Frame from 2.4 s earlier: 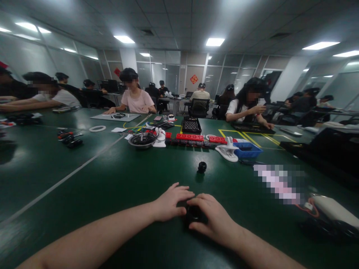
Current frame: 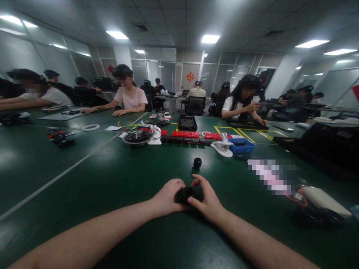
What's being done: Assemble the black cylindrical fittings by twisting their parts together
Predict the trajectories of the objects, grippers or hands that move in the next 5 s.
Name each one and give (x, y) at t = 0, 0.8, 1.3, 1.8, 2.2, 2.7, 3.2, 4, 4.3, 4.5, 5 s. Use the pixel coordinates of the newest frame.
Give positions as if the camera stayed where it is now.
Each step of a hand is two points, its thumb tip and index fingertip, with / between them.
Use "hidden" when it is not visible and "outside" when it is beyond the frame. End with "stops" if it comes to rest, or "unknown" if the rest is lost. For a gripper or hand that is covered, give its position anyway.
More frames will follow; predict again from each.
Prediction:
black cylindrical fitting body: (187, 194) (188, 196) (189, 195) (188, 194) (190, 195) (189, 194) (188, 194) (188, 194) (188, 195) (190, 194) (195, 193)
black ring nut: (190, 194) (189, 196) (191, 194) (191, 194) (191, 194) (191, 194) (190, 194) (190, 193) (190, 194) (192, 194) (197, 192)
left hand: (188, 209)/(187, 192) (189, 210)/(188, 192) (187, 210)/(190, 190) (187, 210)/(189, 192) (188, 209)/(189, 192) (187, 210)/(188, 194) (188, 209)/(188, 194) (188, 209)/(188, 194) (188, 208)/(187, 195) (188, 208)/(188, 195) (193, 207)/(195, 192)
right hand: (189, 198)/(192, 177) (186, 200)/(192, 176) (191, 203)/(190, 177) (190, 196)/(194, 174) (186, 200)/(191, 175) (191, 198)/(192, 175) (185, 201)/(190, 176) (188, 197)/(191, 176) (186, 201)/(191, 177) (187, 199)/(190, 178) (196, 196)/(195, 177)

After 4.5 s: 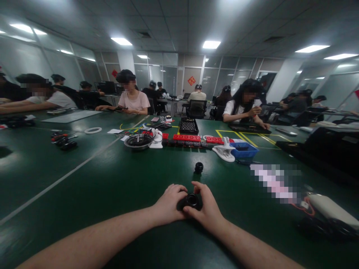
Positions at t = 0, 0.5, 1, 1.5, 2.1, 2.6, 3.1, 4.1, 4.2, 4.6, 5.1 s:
left hand: (189, 216)/(189, 201) (195, 215)/(196, 199) (192, 212)/(194, 197) stops
right hand: (188, 206)/(191, 184) (197, 203)/(196, 184) (193, 203)/(195, 184) (195, 203)/(196, 181) (192, 201)/(196, 181) (197, 202)/(196, 180) (194, 200)/(198, 182) (194, 199)/(198, 182) (193, 200)/(197, 182) (197, 203)/(195, 182) (194, 199)/(197, 182)

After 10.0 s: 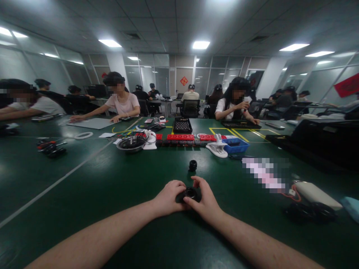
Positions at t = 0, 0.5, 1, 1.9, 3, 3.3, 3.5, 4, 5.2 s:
right hand: (188, 197)/(191, 179) (192, 198)/(190, 180) (189, 196)/(191, 179) (192, 199)/(189, 178) (192, 198)/(190, 178) (189, 197)/(191, 179) (188, 198)/(191, 179) (194, 203)/(187, 180) (187, 197)/(191, 179)

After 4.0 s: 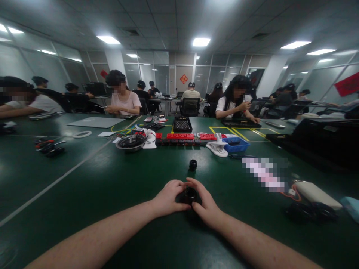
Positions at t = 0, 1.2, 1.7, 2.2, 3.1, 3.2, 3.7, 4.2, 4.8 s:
black ring nut: (191, 194) (192, 193) (192, 193) (191, 193) (208, 179) (207, 183) (204, 193) (201, 192) hidden
left hand: (190, 208)/(189, 192) (189, 209)/(188, 195) (190, 209)/(189, 194) (187, 207)/(189, 193) (190, 209)/(188, 196) (190, 210)/(188, 195) (190, 206)/(187, 193) (190, 207)/(186, 187) (181, 211)/(179, 178)
right hand: (194, 203)/(188, 180) (187, 197)/(191, 179) (194, 201)/(188, 180) (184, 203)/(186, 188) (203, 178)/(203, 171) (202, 182)/(202, 173) (205, 204)/(196, 186) (195, 205)/(193, 181) (186, 201)/(180, 188)

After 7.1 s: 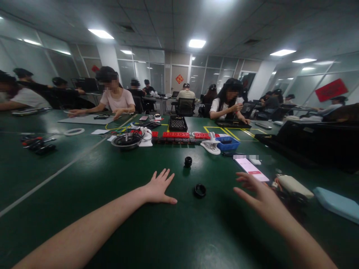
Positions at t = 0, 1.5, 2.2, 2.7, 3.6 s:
black ring nut: (200, 191) (317, 220) (304, 213) stops
right hand: (239, 189)/(239, 176) (316, 201)/(326, 199) (296, 203)/(322, 198) (208, 167)/(208, 158) (187, 165)/(185, 157)

